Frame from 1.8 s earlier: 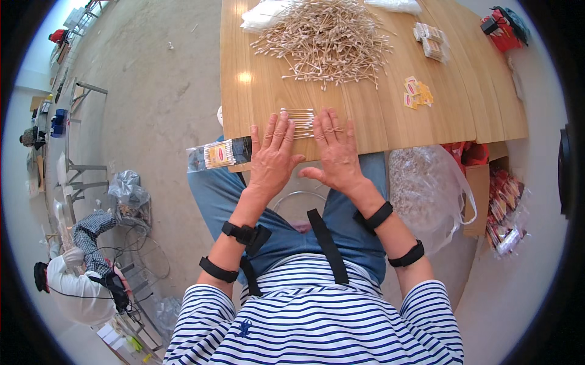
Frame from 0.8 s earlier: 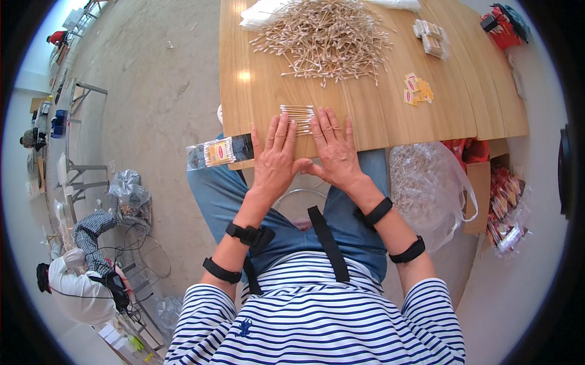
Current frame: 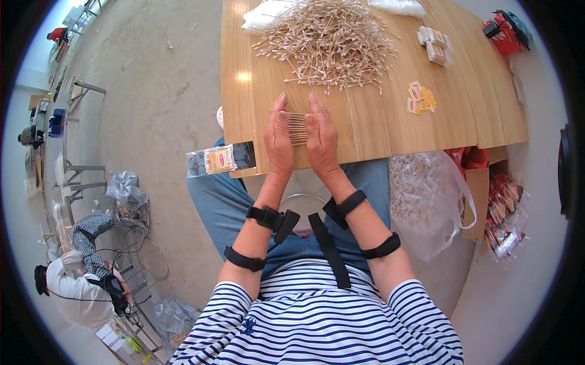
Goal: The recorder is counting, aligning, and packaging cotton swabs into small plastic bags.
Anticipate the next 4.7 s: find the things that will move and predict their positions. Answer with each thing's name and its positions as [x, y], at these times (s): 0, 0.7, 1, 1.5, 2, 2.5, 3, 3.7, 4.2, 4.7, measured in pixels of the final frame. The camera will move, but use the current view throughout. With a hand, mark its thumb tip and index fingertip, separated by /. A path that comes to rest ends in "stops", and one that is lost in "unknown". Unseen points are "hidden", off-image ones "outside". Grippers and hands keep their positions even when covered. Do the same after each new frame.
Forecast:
left hand: [281, 112]/[284, 97] [268, 112]/[279, 98] [270, 113]/[281, 99] [269, 113]/[282, 101] [270, 112]/[284, 102] [264, 112]/[283, 101] [270, 112]/[289, 103] [270, 147]/[275, 141] [286, 160]/[287, 153] [287, 157]/[287, 149]
right hand: [308, 116]/[313, 97] [314, 112]/[316, 95] [306, 117]/[308, 99] [321, 110]/[317, 99] [318, 111]/[318, 100] [301, 179]/[305, 119] unknown

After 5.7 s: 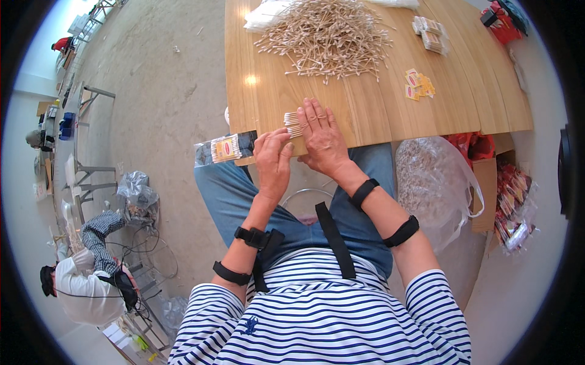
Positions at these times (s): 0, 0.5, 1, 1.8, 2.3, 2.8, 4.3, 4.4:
left hand: [290, 147]/[289, 137] [292, 143]/[292, 133] [292, 140]/[289, 130] [293, 130]/[290, 116] [302, 118]/[302, 108] [314, 121]/[306, 105] [309, 167]/[285, 127] [305, 178]/[280, 131]

